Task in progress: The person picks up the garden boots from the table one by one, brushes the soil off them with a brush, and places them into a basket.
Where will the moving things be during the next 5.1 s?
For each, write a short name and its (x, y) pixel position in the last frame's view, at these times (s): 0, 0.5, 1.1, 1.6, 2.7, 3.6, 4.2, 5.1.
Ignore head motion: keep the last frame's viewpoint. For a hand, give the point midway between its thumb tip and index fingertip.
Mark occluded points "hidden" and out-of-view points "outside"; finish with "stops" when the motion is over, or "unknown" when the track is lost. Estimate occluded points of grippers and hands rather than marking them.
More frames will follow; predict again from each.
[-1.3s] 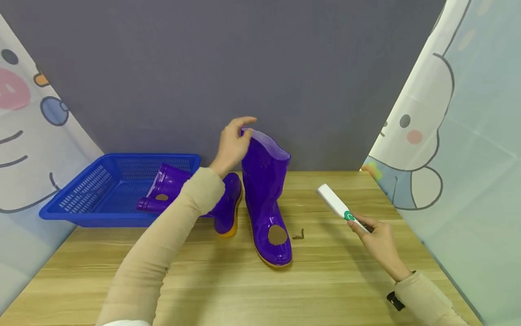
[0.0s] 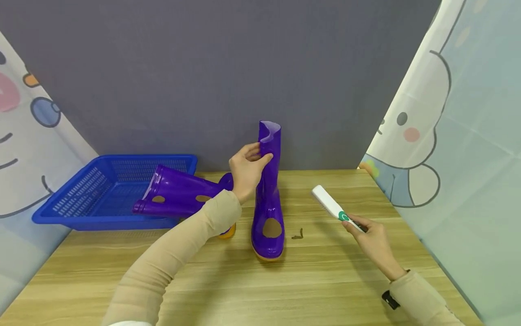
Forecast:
white brush with green handle: (336, 209) (323, 219) (277, 228) (286, 236) (289, 240) (299, 234) (287, 246) (282, 233)
left hand: (267, 149) (262, 157) (254, 162) (250, 163) (246, 169) stops
right hand: (348, 223) (335, 233) (289, 236) (298, 245) (302, 252) (312, 248) (299, 257) (299, 246)

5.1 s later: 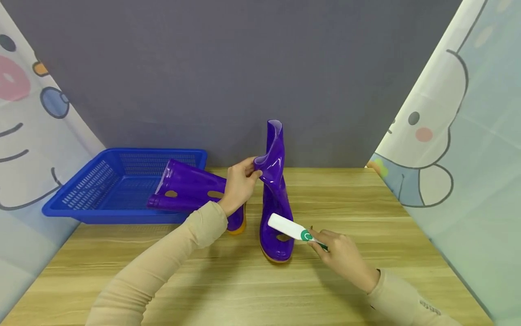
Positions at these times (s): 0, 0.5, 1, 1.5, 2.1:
white brush with green handle: (296, 231) (308, 247) (319, 243) (297, 230) (338, 235)
left hand: (261, 165) (259, 166) (259, 166) (260, 165) (282, 153)
right hand: (313, 244) (323, 261) (332, 258) (312, 242) (352, 249)

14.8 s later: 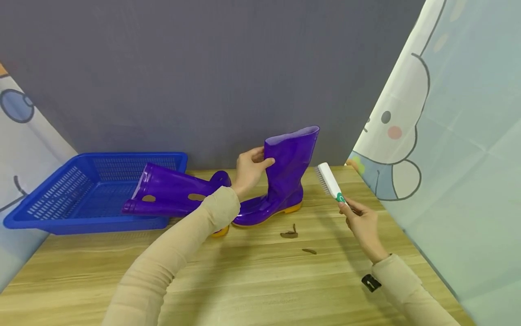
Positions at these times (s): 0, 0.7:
left hand: (273, 153) (288, 140)

